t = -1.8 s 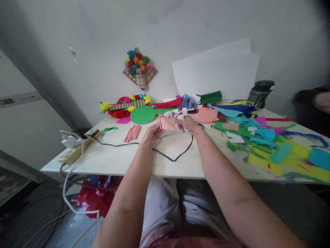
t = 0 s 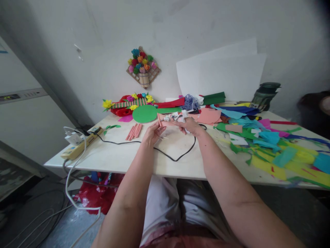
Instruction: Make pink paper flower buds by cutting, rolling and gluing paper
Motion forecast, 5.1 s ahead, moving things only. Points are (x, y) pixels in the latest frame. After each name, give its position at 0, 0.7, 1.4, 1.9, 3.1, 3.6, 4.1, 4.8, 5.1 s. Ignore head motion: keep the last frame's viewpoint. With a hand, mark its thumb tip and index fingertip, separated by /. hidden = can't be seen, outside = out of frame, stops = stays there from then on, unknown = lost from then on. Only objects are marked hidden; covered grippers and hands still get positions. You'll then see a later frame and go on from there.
pink paper being rolled into a tube: (163, 122) (162, 121) (162, 121) (160, 120) (159, 120) (163, 121) (161, 119) (166, 121) (170, 124)
white hot glue gun: (181, 118) (181, 119) (181, 119) (180, 120) (180, 120) (183, 116) (186, 114) (180, 126) (180, 127)
right hand: (172, 123)/(178, 126) (173, 124)/(177, 127) (173, 123)/(179, 128) (172, 125)/(178, 128) (172, 126)/(177, 128) (175, 118)/(181, 124) (182, 117)/(186, 119) (180, 128)/(182, 126) (179, 118)/(178, 118)

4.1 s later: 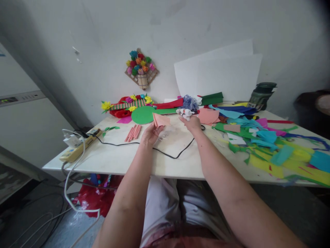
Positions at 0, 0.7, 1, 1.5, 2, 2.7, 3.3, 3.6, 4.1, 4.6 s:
pink paper being rolled into a tube: (160, 120) (165, 122) (169, 125) (173, 129) (173, 130) (174, 128) (171, 127) (171, 127) (170, 126) (164, 121)
white hot glue gun: (185, 114) (179, 127) stops
left hand: (155, 123)/(156, 121) (159, 124)/(160, 121) (162, 126)/(164, 124) (167, 128)/(167, 127) (169, 129)/(168, 129) (168, 128)/(167, 128) (167, 127)/(167, 126) (168, 127)/(167, 126) (166, 125)/(166, 124) (161, 123)/(160, 121)
right hand: (181, 118)/(184, 120) (179, 129)/(181, 126) (178, 118)/(176, 118) (170, 125)/(175, 126) (171, 125)/(176, 127) (173, 119)/(178, 125) (168, 129)/(171, 130) (168, 131)/(170, 131) (170, 121)/(171, 127) (165, 128)/(165, 128)

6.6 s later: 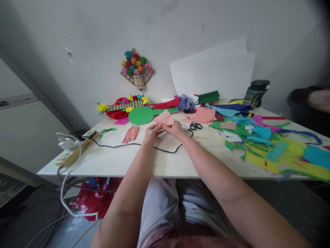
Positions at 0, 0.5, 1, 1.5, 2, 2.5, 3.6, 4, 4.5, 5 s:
left hand: (163, 125)/(161, 125) (160, 124)/(159, 124) (156, 122)/(156, 123) (159, 123)/(158, 126) (160, 124)/(159, 127) (157, 122)/(158, 125) stops

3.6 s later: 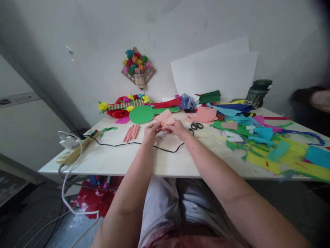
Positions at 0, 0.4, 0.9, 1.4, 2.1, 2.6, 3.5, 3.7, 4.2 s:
pink paper being rolled into a tube: (164, 118) (163, 120) (162, 121) (162, 119) (162, 119) (164, 123) (159, 119) (156, 120) (153, 117)
black-handled scissors: (195, 125) (195, 125) (195, 125) (195, 125) (195, 125) (191, 125) (174, 121) (173, 125) (168, 132)
left hand: (160, 123)/(160, 124) (158, 122)/(158, 124) (158, 123)/(158, 124) (158, 122)/(158, 123) (158, 122)/(158, 122) (160, 123)/(160, 123) (156, 122)/(156, 122) (152, 122)/(152, 123) (151, 122)/(150, 123)
right hand: (162, 124)/(162, 128) (168, 116)/(169, 124) (181, 111)/(183, 118) (184, 110)/(186, 112) (194, 115)/(194, 116) (196, 125)/(196, 123) (176, 121)/(177, 118) (176, 124)/(176, 124) (173, 134)/(174, 134)

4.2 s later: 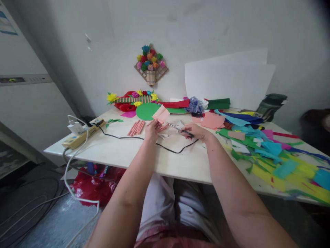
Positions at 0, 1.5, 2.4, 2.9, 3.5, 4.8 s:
left hand: (158, 120)/(157, 120) (162, 120)/(162, 120) stops

